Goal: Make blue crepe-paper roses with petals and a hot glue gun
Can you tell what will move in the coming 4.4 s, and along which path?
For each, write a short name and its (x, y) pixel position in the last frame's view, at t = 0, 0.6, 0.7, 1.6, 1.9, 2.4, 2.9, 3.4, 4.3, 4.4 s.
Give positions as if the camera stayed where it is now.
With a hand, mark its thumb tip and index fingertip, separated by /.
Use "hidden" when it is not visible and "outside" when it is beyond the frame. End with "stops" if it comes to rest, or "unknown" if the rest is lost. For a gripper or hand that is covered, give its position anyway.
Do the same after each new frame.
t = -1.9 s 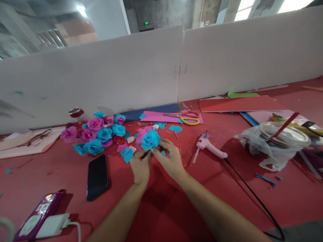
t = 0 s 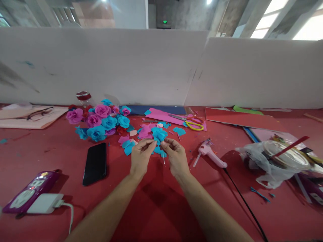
blue crepe-paper rose: (159, 135) (157, 133) (156, 134) (154, 135) (154, 135) (154, 135) (156, 133) (151, 136) (157, 144) (157, 144)
left hand: (156, 142)/(156, 142) (152, 147)/(155, 142) (151, 145)/(153, 142) (155, 142)/(149, 138) (156, 143)/(148, 136) (155, 142)/(150, 139) (156, 142)/(151, 140) (153, 144)/(145, 139) (158, 152)/(152, 153) (158, 151)/(152, 152)
right hand: (162, 142)/(164, 140) (164, 143)/(162, 140) (163, 144)/(162, 140) (162, 146)/(159, 142) (161, 146)/(158, 144) (162, 148)/(157, 144) (162, 150)/(158, 140) (160, 152)/(152, 149) (162, 151)/(161, 148) (161, 150)/(162, 148)

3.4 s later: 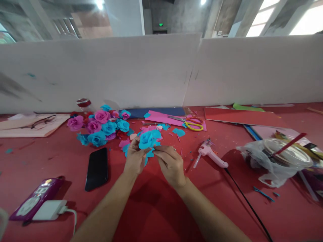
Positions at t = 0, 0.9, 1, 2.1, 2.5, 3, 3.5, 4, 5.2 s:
blue crepe-paper rose: (149, 140) (156, 147) (156, 147) (157, 148) (145, 137) (147, 134) (158, 137) (157, 137) (151, 138)
left hand: (152, 147)/(143, 143) (157, 155)/(151, 156) (157, 154)/(151, 155) (159, 151)/(157, 153) (152, 143)/(152, 145) (152, 142)/(154, 146) (161, 148)/(160, 157) (160, 147)/(162, 155) (156, 147)/(158, 151)
right hand: (159, 155)/(151, 153) (161, 153)/(160, 151) (160, 153)/(161, 151) (172, 138)/(168, 140) (170, 140)/(169, 150) (165, 143)/(162, 147) (162, 145)/(163, 147) (164, 144)/(165, 143) (160, 147)/(160, 147)

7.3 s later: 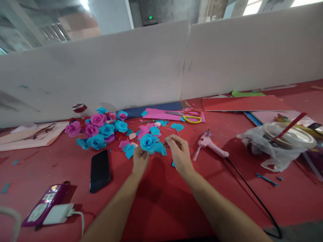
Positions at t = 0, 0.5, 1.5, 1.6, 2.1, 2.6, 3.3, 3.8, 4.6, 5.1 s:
blue crepe-paper rose: (147, 143) (143, 136) (151, 141) (151, 141) (142, 139) (131, 139) (121, 143) (128, 141) (134, 140) (133, 140)
blue crepe-paper petal: hidden hidden hidden hidden hidden hidden hidden (157, 142) (153, 147) (154, 147)
left hand: (154, 147)/(154, 150) (155, 144)/(155, 145) (158, 149)/(160, 150) (158, 149)/(160, 150) (145, 143)/(145, 148) (135, 142)/(134, 146) (132, 145)/(130, 153) (142, 145)/(142, 146) (152, 150)/(151, 149) (151, 149)/(150, 145)
right hand: (167, 138)/(166, 147) (157, 145)/(156, 142) (164, 145)/(155, 147) (164, 144)/(156, 146) (166, 139)/(162, 139) (161, 152)/(152, 152) (165, 141)/(163, 139) (159, 144)/(159, 139) (157, 143)/(155, 145) (160, 142)/(158, 145)

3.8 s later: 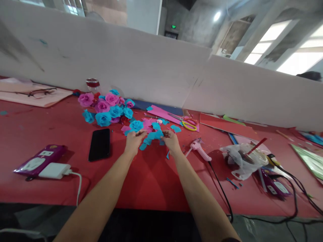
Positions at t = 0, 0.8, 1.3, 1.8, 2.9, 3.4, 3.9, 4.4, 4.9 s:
blue crepe-paper rose: (136, 126) (141, 126) (141, 126) (140, 126) (141, 126) (140, 125) (146, 136) (150, 136) (154, 136)
blue crepe-paper petal: (158, 134) (156, 137) (156, 137) (154, 137) (154, 138) (154, 137) (156, 136) (159, 136) (155, 154)
left hand: (147, 132)/(146, 133) (155, 139)/(153, 138) (154, 138)/(152, 135) (152, 138)/(152, 135) (152, 137)/(150, 136) (153, 136)/(149, 136) (157, 139)/(154, 136) unknown
right hand: (160, 136)/(160, 133) (160, 135)/(157, 137) (163, 134)/(160, 137) (159, 136)/(160, 134) (164, 135)/(164, 129) (160, 136)/(160, 131) (164, 137)/(160, 135) (170, 140)/(164, 135) (199, 154)/(200, 146)

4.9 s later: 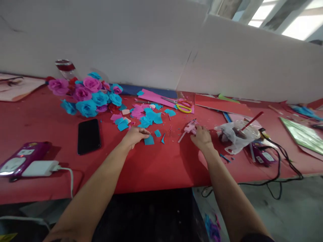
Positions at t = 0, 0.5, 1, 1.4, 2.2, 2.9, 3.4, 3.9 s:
blue crepe-paper rose: (146, 122) (144, 123) (143, 123) (144, 123) (145, 122) (141, 118) (147, 112) (144, 113)
pink hot glue gun: (192, 128) (169, 143) (168, 143) (167, 143) (188, 132) (193, 128) stops
blue crepe-paper petal: (149, 140) (147, 140) (147, 140) (147, 140) (147, 140) (152, 129) (161, 115) (163, 114)
left hand: (150, 137)/(150, 134) (148, 137)/(149, 136) (148, 137)/(148, 136) (148, 137)/(148, 136) (148, 136)/(148, 135) (150, 126)/(149, 126) (145, 120)/(146, 123) (148, 119)/(146, 121)
right hand: (194, 135)/(195, 127) (167, 150)/(171, 157) unknown

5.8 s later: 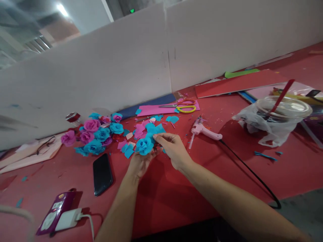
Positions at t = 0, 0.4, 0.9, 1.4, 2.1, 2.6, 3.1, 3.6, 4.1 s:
blue crepe-paper rose: (144, 146) (147, 148) (141, 142) (142, 138) (145, 137) (146, 139) (145, 140) (140, 140) (141, 143)
right hand: (154, 135)/(152, 139) (152, 136)/(151, 143) (156, 140)/(152, 135) (150, 140)/(151, 140) (153, 146)/(151, 146) (154, 147)/(151, 150) (150, 146)/(150, 143) (153, 142)/(151, 140) (152, 142)/(151, 142)

